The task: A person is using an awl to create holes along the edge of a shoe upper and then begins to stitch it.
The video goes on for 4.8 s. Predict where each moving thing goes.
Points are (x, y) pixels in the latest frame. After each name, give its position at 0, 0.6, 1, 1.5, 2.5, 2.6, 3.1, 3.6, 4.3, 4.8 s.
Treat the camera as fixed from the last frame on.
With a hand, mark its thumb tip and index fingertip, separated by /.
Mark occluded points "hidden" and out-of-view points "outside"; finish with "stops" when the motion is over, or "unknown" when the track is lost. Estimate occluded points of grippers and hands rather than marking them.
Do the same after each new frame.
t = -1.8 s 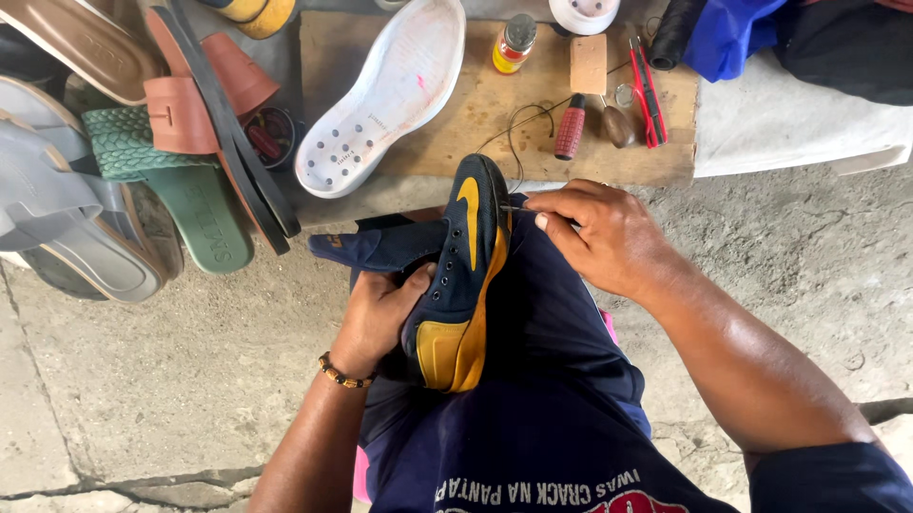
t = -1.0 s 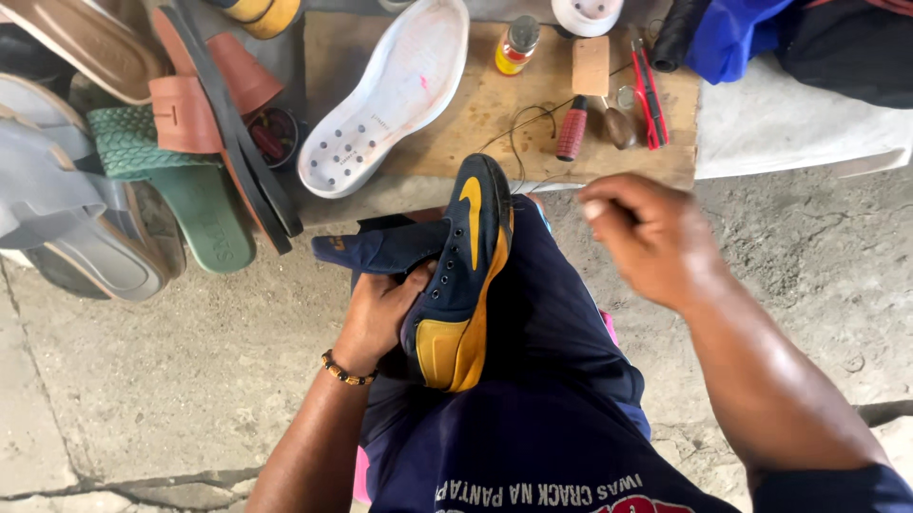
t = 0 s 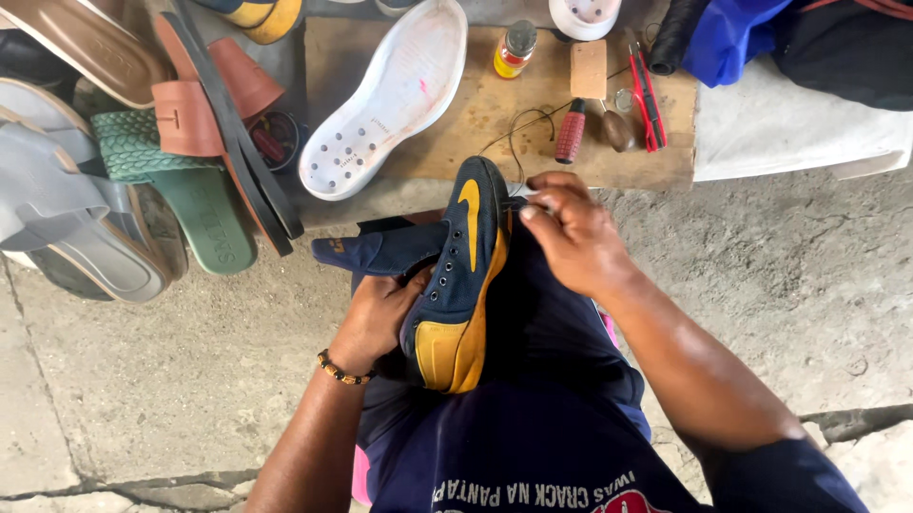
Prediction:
navy and yellow sneaker: (459, 278) (461, 277) (460, 279) (467, 277) (436, 296) (436, 295) (442, 297) (441, 295) (441, 296) (450, 292)
wooden-handled stitching awl: (539, 208) (543, 217) (534, 216) (590, 234) (523, 242) (522, 244) (516, 238) (508, 236) (501, 234) (501, 229)
left hand: (446, 264)/(441, 236) (437, 264)/(433, 241) (372, 289)/(359, 326) (493, 229)/(496, 228) (476, 242)/(464, 237) (471, 239)/(460, 238) (468, 241)/(454, 237) (459, 238)/(467, 240) (474, 233)/(469, 231) (472, 192)/(478, 215)
right hand: (526, 212)/(528, 205) (490, 232)/(536, 225) (489, 230)/(534, 231) (569, 236)/(567, 214) (539, 258)/(510, 229) (539, 257)/(510, 230) (552, 254)/(510, 231) (540, 245)/(507, 234) (547, 240)/(504, 231) (537, 233)/(497, 234)

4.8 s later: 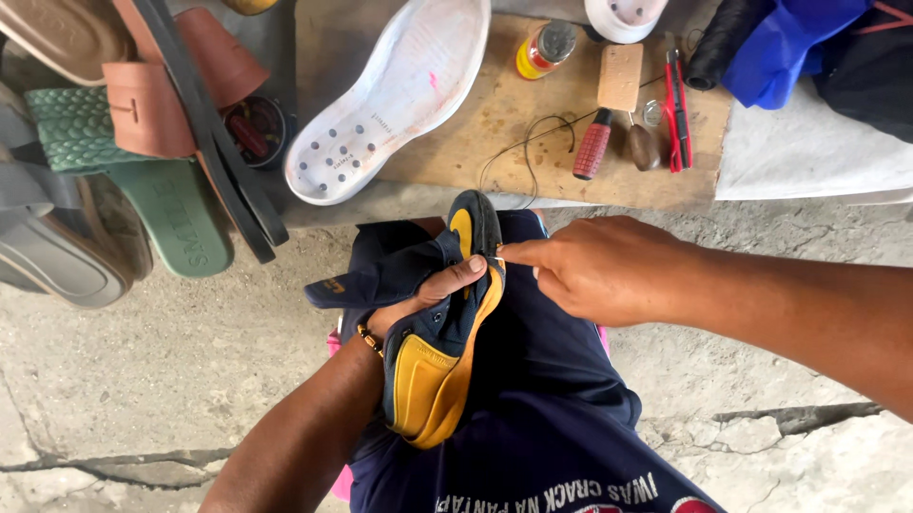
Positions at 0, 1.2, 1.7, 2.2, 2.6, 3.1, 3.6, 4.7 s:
navy and yellow sneaker: (445, 316) (431, 333) (434, 333) (439, 320) (444, 323) (435, 315) (446, 321) (446, 318)
wooden-handled stitching awl: (506, 258) (524, 261) (517, 262) (501, 266) (521, 285) (546, 307) (529, 251) (556, 280)
left hand: (477, 215)/(480, 234) (345, 344)/(349, 323) (378, 303)/(389, 300) (445, 286)/(442, 283) (440, 299)/(447, 301) (427, 278)/(431, 285) (391, 294)/(397, 295) (418, 295)/(416, 288)
right hand: (547, 270)/(501, 259) (543, 271)/(521, 253) (531, 270)/(519, 265) (502, 272)/(534, 271) (496, 277)/(550, 268) (535, 229)/(527, 262) (485, 273)/(520, 270) (556, 289)/(541, 279)

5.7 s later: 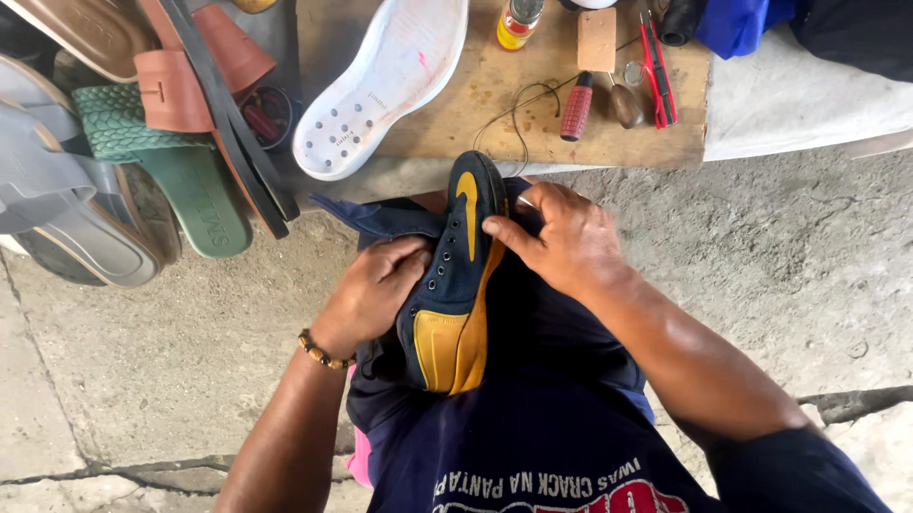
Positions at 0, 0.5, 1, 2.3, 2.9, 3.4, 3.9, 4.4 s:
navy and yellow sneaker: (456, 275) (456, 276) (462, 274) (443, 288) (448, 288) (444, 285) stops
wooden-handled stitching awl: (531, 207) (528, 209) (630, 197) (510, 229) (493, 227) (489, 225) (513, 218) (507, 219)
left hand: (427, 256)/(433, 276) (385, 293)/(377, 324) (466, 251)/(474, 244) (467, 246)/(464, 243) (485, 231)/(488, 224) (479, 221)/(478, 215) (373, 293)/(343, 276) (303, 276)/(320, 279)
right hand: (490, 221)/(525, 207) (497, 216)/(523, 209) (617, 193)/(624, 162) (552, 253)/(514, 228) (543, 242)/(497, 226) (527, 233)/(493, 226) (531, 226)/(511, 214) (518, 223)/(517, 223)

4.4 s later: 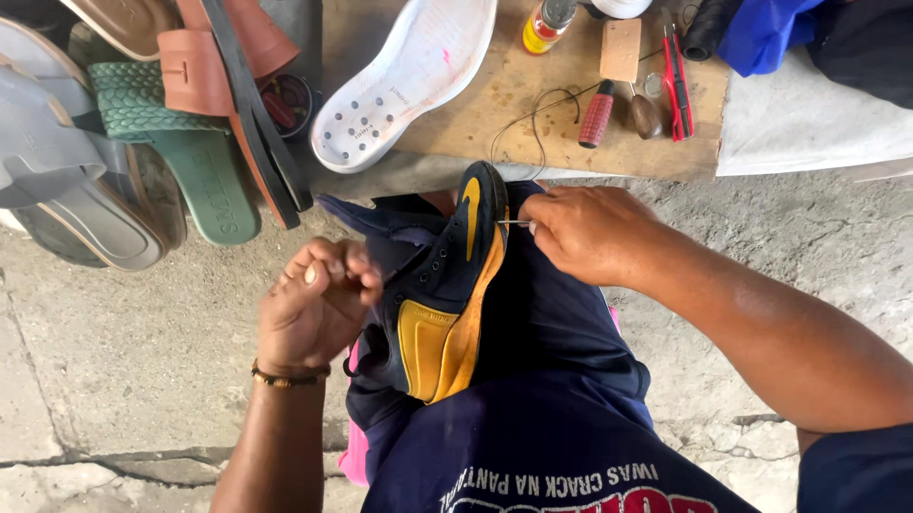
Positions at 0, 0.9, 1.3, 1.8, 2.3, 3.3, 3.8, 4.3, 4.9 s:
navy and yellow sneaker: (449, 285) (455, 285) (456, 286) (459, 285) (463, 282) (465, 297) (465, 302) (465, 292) (465, 293)
wooden-handled stitching awl: (522, 222) (512, 223) (507, 223) (532, 213) (548, 226) (553, 230) (557, 241) (554, 230) (562, 227)
left hand: (319, 267)/(335, 271) (453, 260)/(457, 257) (461, 252)/(454, 257) (455, 236)/(441, 250) (319, 253)/(322, 232) (493, 231)/(508, 213) (519, 245)/(531, 220) (513, 205)/(511, 203) (521, 206)/(527, 202)
right hand: (534, 227)/(532, 227) (510, 231)/(551, 222) (502, 247)/(513, 249) (487, 245)/(526, 234) (546, 237)/(543, 223) (556, 235)/(546, 222) (556, 248)/(546, 236) (555, 237)/(542, 222) (564, 233)/(550, 219)

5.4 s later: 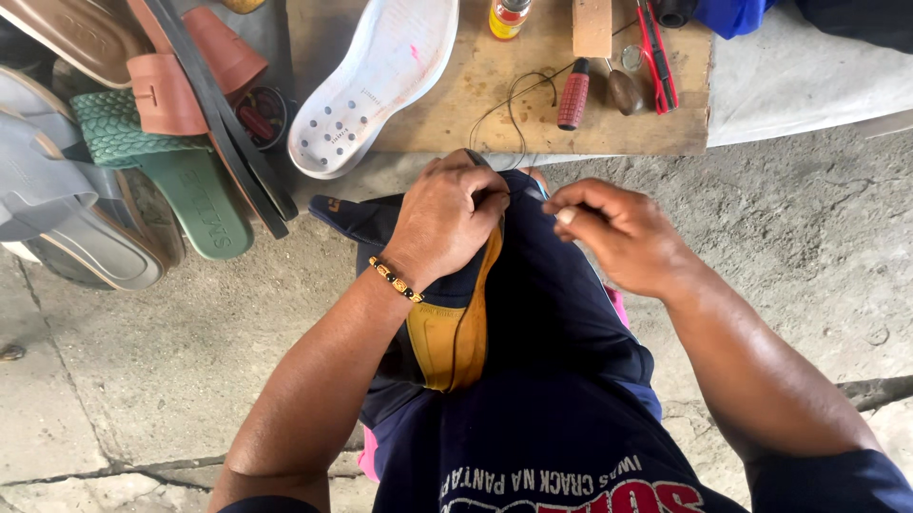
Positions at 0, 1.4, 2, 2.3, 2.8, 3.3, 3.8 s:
wooden-handled stitching awl: (572, 225) (530, 212) (530, 218) (523, 217) (524, 218) (540, 216) (635, 242)
left hand: (506, 195)/(508, 190) (416, 238)/(440, 237) (426, 232)/(427, 256) (377, 231)/(389, 234) (404, 248)/(385, 271) (390, 259)/(376, 290) (420, 296)/(442, 258)
right hand: (562, 215)/(548, 209) (501, 224)/(518, 207) (480, 231)/(526, 225) (474, 230)/(518, 226) (479, 230)/(528, 231) (508, 218)/(536, 216) (624, 188)/(623, 167)

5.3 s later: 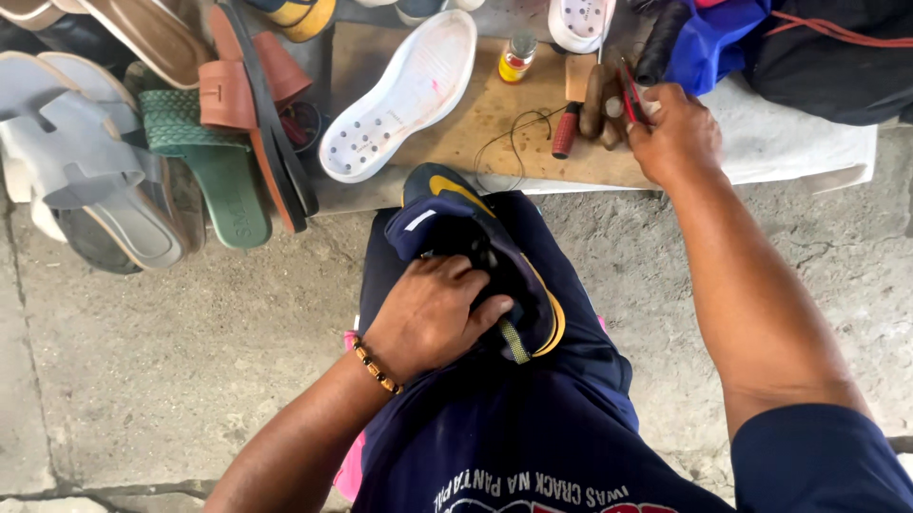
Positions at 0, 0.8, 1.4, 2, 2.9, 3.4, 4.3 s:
navy and yellow sneaker: (482, 259) (475, 259) (462, 257) (468, 254) (459, 256) stops
red utility knife: (632, 97) (626, 197) hidden hidden (478, 243) (472, 240) hidden
left hand: (508, 303)/(482, 296) (431, 270)/(421, 259) (449, 257)/(440, 234) (414, 275)/(394, 254) (458, 275)/(452, 263) (453, 276)/(451, 262) (443, 285)/(442, 258)
right hand: (634, 124)/(649, 95) (646, 245)/(638, 196) (505, 283)/(483, 238) (497, 266)/(488, 239) (508, 288)/(495, 242) (504, 286)/(487, 239) (486, 258)/(486, 252)

